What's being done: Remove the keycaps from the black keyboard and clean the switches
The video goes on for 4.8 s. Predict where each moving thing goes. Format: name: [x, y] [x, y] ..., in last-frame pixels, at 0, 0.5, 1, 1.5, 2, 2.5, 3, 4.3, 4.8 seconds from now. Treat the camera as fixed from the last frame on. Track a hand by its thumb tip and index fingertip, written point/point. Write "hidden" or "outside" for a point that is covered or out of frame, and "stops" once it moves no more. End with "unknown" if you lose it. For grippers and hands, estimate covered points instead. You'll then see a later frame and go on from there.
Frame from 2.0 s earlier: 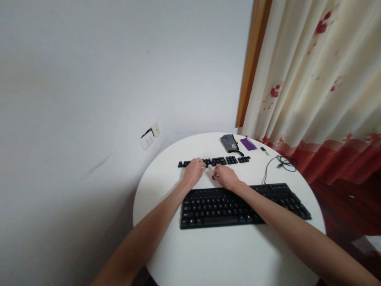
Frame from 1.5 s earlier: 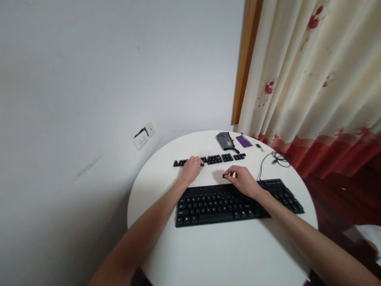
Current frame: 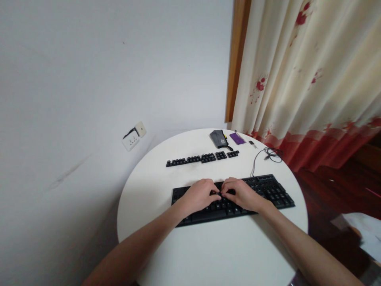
black keycap: hidden hidden hidden hidden hidden [204, 163] [215, 172] [226, 191] [228, 192]
black keycap: hidden hidden hidden hidden hidden [207, 163] [226, 175] [233, 184] [232, 190]
left hand: [220, 195]/[222, 196] [220, 194]/[221, 196] [224, 203]/[219, 197] [228, 200]/[219, 197] [207, 164]/[208, 161] [206, 166]/[207, 162] [216, 174]/[217, 174] [228, 193]/[230, 193] [229, 194]/[230, 196]
right hand: [223, 194]/[223, 198] [223, 194]/[223, 198] [225, 194]/[224, 198] [225, 195]/[226, 200] [225, 184]/[225, 190] [225, 184]/[226, 189] [225, 180]/[224, 177] [234, 186]/[234, 187] [235, 192]/[234, 196]

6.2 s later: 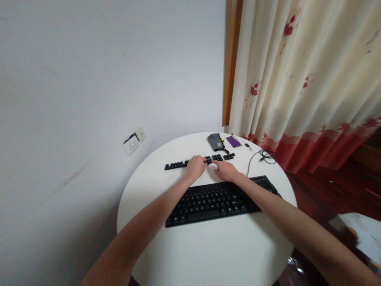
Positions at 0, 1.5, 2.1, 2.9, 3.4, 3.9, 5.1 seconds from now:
black keycap: [206, 162] [230, 190] [232, 194] hidden hidden hidden hidden
black keycap: [210, 162] [237, 188] [236, 191] hidden hidden hidden hidden
black keycap: hidden hidden hidden [216, 160] [227, 170] [242, 183] [245, 191]
black keycap: hidden hidden hidden [219, 159] [221, 169] [246, 178] [249, 190]
left hand: [206, 163]/[206, 161] [230, 191]/[233, 193] [233, 196]/[233, 197] [215, 161]/[216, 159] [216, 165]/[215, 166] [243, 184]/[244, 183] [248, 193]/[245, 196]
right hand: [216, 169]/[213, 162] [239, 188]/[238, 191] [238, 192]/[237, 196] [222, 164]/[219, 158] [222, 169]/[221, 170] [248, 178]/[246, 180] [253, 192]/[249, 194]

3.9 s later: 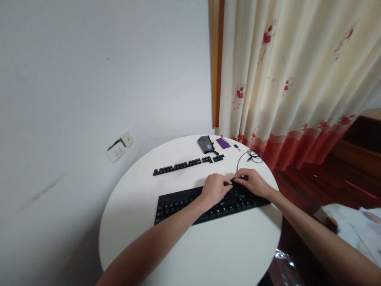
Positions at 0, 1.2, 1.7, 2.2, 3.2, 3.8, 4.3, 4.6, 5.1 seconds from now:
black keycap: [230, 185] [233, 193] hidden hidden hidden hidden hidden hidden hidden
black keycap: [234, 180] [237, 191] hidden hidden hidden hidden hidden hidden hidden
black keycap: [211, 161] [211, 161] [212, 162] [220, 169] [241, 188] hidden hidden hidden hidden
black keycap: hidden hidden hidden [218, 166] [246, 185] [245, 186] hidden hidden hidden
left hand: [231, 186]/[233, 184] [235, 195]/[234, 198] [212, 163]/[212, 160] [211, 164]/[211, 166] [240, 188]/[242, 189] [244, 191]/[242, 193] [222, 164]/[222, 161] [219, 161]/[219, 160] [218, 164]/[219, 165]
right hand: [235, 179]/[234, 181] [240, 193]/[237, 195] [221, 167]/[218, 159] [220, 165]/[219, 167] [246, 186]/[246, 188] [246, 187]/[247, 191] [235, 167]/[231, 163] [225, 162]/[221, 157] [224, 162]/[221, 158]

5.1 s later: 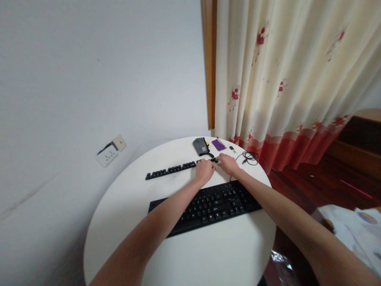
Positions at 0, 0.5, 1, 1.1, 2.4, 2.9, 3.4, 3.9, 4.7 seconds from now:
black keycap: [214, 167] [214, 171] [241, 185] [243, 187] [243, 187] [245, 188] hidden hidden hidden
black keycap: [217, 161] [216, 163] [241, 178] [247, 183] [248, 187] [248, 187] hidden hidden hidden
left hand: [213, 167]/[214, 168] [214, 171]/[215, 171] [241, 185]/[244, 186] [243, 186]/[245, 187] [242, 186]/[245, 188] [244, 187]/[246, 190] [250, 191]/[246, 194] [143, 207]/[145, 199] [134, 196]/[137, 193]
right hand: [219, 165]/[216, 161] [218, 164]/[216, 165] [242, 178]/[241, 180] [247, 183]/[246, 186] [250, 188]/[247, 192] [250, 188]/[248, 192] [254, 191]/[248, 190] [242, 202]/[241, 191] [224, 193]/[228, 180]

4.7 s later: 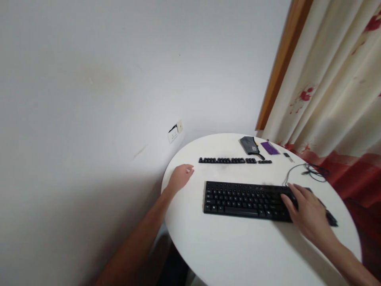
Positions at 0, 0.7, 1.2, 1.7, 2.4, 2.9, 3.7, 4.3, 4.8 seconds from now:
black keycap: [200, 162] [199, 163] [201, 173] [208, 185] [209, 185] [209, 185] hidden hidden hidden
black keycap: hidden [201, 163] [205, 173] [213, 185] [212, 186] [212, 185] hidden hidden hidden
left hand: [193, 170]/[194, 168] [199, 165]/[201, 162] [202, 175]/[202, 175] [208, 185]/[209, 186] [209, 186]/[211, 186] [208, 187]/[212, 187] [209, 165]/[210, 160] [207, 169]/[209, 163] [206, 168]/[207, 168]
right hand: [283, 195]/[286, 184] [203, 166]/[203, 163] [207, 175]/[206, 174] [214, 186]/[212, 188] [215, 188]/[213, 191] [215, 188]/[213, 190] [213, 185]/[211, 179] [218, 172]/[216, 169] [211, 167]/[209, 169]

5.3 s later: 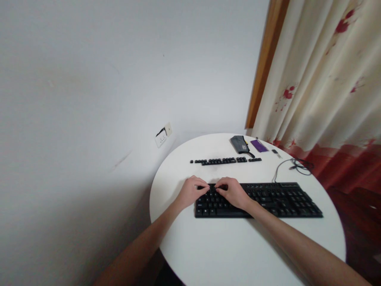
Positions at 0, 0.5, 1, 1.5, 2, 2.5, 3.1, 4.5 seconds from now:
black keycap: hidden hidden hidden [204, 163] [204, 167] [203, 170] [213, 180] hidden
black keycap: hidden hidden hidden [206, 163] [206, 167] [207, 169] [218, 173] hidden
left hand: [210, 187]/[210, 188] [210, 188]/[211, 190] [210, 190]/[211, 192] [205, 165]/[207, 161] [205, 169]/[208, 167] [205, 172]/[206, 166] [212, 179]/[214, 179] [211, 163]/[213, 160]
right hand: [218, 189]/[215, 188] [216, 189]/[213, 192] [216, 191]/[213, 193] [216, 183]/[215, 187] [219, 183]/[219, 188] [208, 171]/[206, 168] [219, 173]/[217, 173] [226, 182]/[226, 187]

